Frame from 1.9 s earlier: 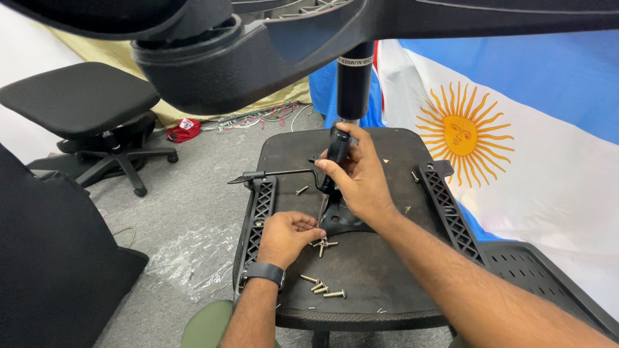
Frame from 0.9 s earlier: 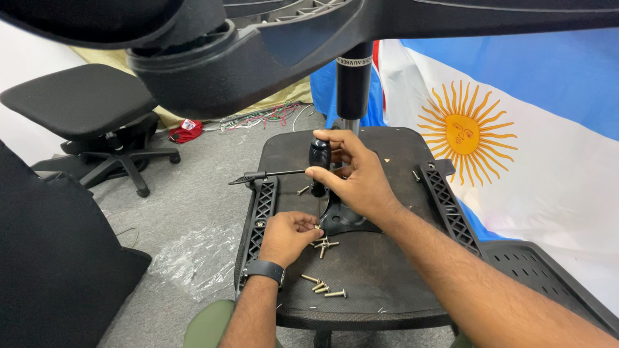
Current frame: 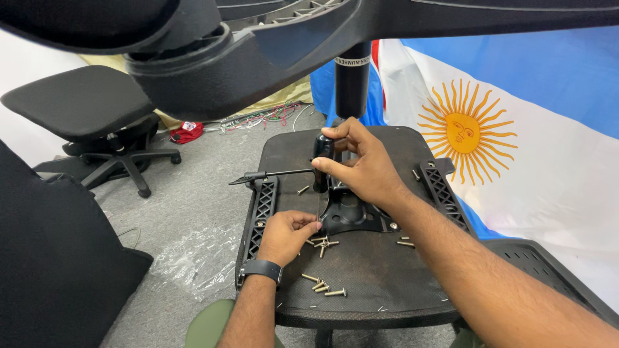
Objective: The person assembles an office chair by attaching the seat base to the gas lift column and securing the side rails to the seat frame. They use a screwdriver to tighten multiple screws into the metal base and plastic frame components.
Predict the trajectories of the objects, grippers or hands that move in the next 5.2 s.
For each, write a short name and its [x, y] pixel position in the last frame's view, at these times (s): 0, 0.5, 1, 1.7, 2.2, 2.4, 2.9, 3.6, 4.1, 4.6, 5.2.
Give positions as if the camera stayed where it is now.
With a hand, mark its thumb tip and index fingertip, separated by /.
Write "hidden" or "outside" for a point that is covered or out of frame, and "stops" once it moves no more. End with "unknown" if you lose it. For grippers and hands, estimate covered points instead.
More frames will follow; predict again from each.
black-handled screwdriver: [321, 172] [320, 172] [317, 168] [308, 168] [301, 173] [300, 173] [312, 168] [313, 165] [310, 163] [308, 173] [297, 168]
right hand: [318, 166]/[326, 138] [321, 169]/[325, 140] [308, 178]/[309, 143] [293, 180]/[300, 147] [287, 186]/[299, 157] [290, 182]/[295, 157] [297, 177]/[314, 154] [299, 175]/[308, 147] [297, 172]/[306, 145] [290, 163]/[300, 133] [288, 174]/[281, 148]

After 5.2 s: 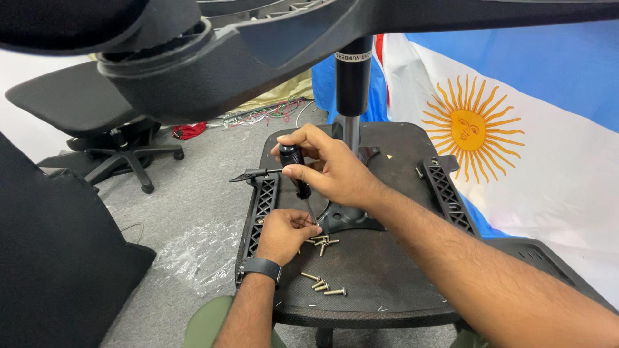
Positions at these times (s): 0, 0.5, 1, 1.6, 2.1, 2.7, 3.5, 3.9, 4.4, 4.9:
black-handled screwdriver: [296, 164] [296, 170] [303, 163] [308, 163] [313, 163] [315, 160] [308, 165] [307, 162] [308, 173] [301, 167]
left hand: [320, 231]/[312, 227] [319, 228]/[315, 220] [322, 230]/[312, 221] [318, 229]/[312, 222] [322, 228]/[312, 225] [320, 227]/[312, 222] [319, 227]/[316, 218] [308, 219]/[312, 212] [311, 223]/[311, 213] [313, 225]/[313, 215]
right hand: [286, 171]/[280, 144] [281, 185]/[293, 156] [292, 174]/[299, 147] [302, 171]/[306, 144] [305, 172]/[305, 139] [307, 171]/[321, 145] [294, 174]/[312, 150] [295, 171]/[312, 148] [298, 166]/[308, 142] [296, 177]/[296, 142]

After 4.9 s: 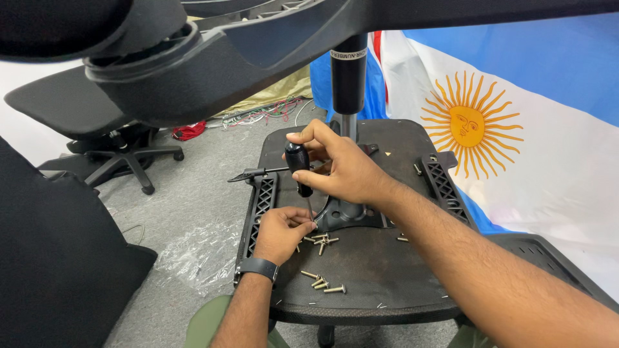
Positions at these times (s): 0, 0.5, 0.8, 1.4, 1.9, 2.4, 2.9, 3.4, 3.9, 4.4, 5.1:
black-handled screwdriver: [300, 167] [293, 169] [290, 168] [276, 178] [282, 169] [286, 169] stops
right hand: [295, 177]/[294, 143] [290, 179]/[284, 145] [277, 181]/[284, 147] [266, 192]/[263, 160] [262, 183]/[278, 154] [275, 179]/[277, 152] [275, 178]/[278, 150] [273, 183]/[284, 157] [277, 179]/[287, 155] [273, 178]/[283, 152] [279, 181]/[285, 156]

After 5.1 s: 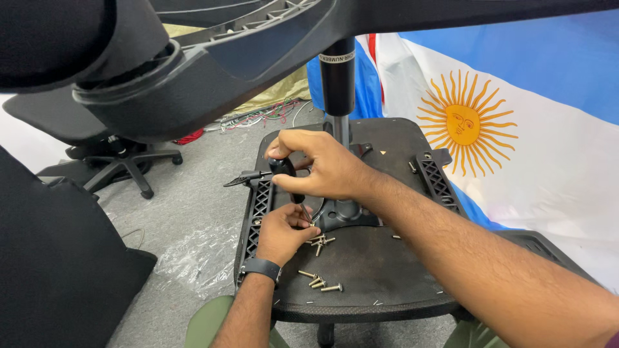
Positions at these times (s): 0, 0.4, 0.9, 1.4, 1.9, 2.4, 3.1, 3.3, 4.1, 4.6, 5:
black-handled screwdriver: [286, 172] [287, 174] [291, 175] [292, 190] [297, 185] [306, 181] [307, 188] [300, 182] [301, 187] stops
left hand: [317, 232]/[310, 216] [309, 225]/[308, 212] [300, 214]/[302, 210] [289, 163]/[275, 150] [281, 153]/[291, 149] [298, 147]/[297, 159] [312, 159]/[300, 167] [291, 155]/[292, 145] [297, 159]/[275, 128] [312, 156]/[278, 152] [304, 153]/[292, 148]
right hand: [274, 182]/[281, 157] [280, 184]/[279, 161] [282, 185]/[291, 162] [297, 181]/[281, 161] [316, 179]/[280, 153] [312, 183]/[283, 141] [298, 174]/[300, 154] [307, 179]/[285, 139] [297, 175]/[294, 151] [298, 175]/[308, 160] [300, 176]/[302, 159]

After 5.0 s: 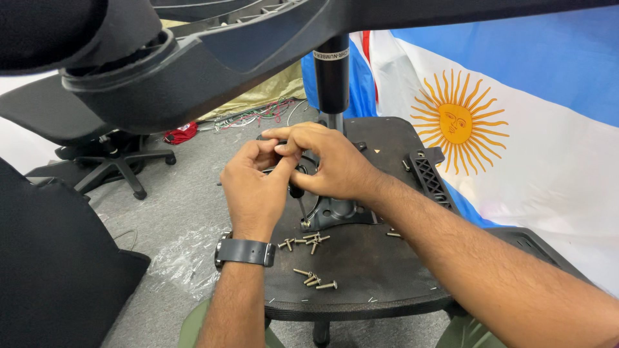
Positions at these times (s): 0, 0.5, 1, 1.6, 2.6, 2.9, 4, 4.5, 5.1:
left hand: [295, 150]/[283, 145] [304, 156]/[267, 142] [285, 156]/[262, 140] [293, 156]/[262, 148] [301, 154]/[288, 154] [294, 158]/[251, 113] [290, 161]/[270, 135] [298, 156]/[281, 161] [300, 151]/[257, 141]
right hand: [291, 173]/[293, 156] [290, 167]/[287, 151] [298, 175]/[278, 148] [291, 173]/[294, 153] [287, 171]/[295, 155] [296, 175]/[281, 153] [290, 176]/[280, 153] [289, 168]/[299, 151] [287, 172]/[295, 160]

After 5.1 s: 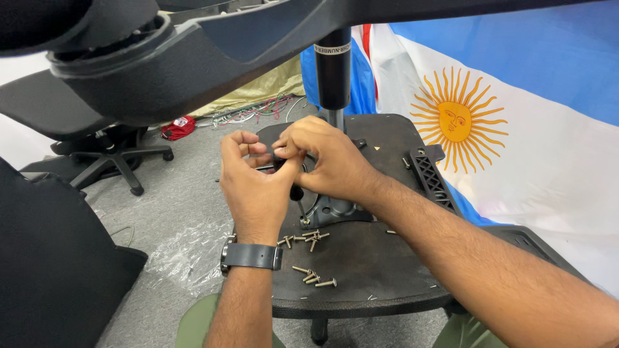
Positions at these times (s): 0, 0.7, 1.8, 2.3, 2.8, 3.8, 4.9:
left hand: [301, 147]/[257, 137] [288, 156]/[257, 135] [294, 162]/[261, 139] [299, 152]/[282, 158] [302, 160]/[264, 138] [300, 151]/[257, 138] [307, 155]/[281, 158]
right hand: [288, 168]/[296, 156] [288, 170]/[276, 148] [288, 177]/[274, 151] [291, 163]/[299, 149] [285, 166]/[279, 151] [287, 164]/[277, 150] [291, 163]/[307, 150]

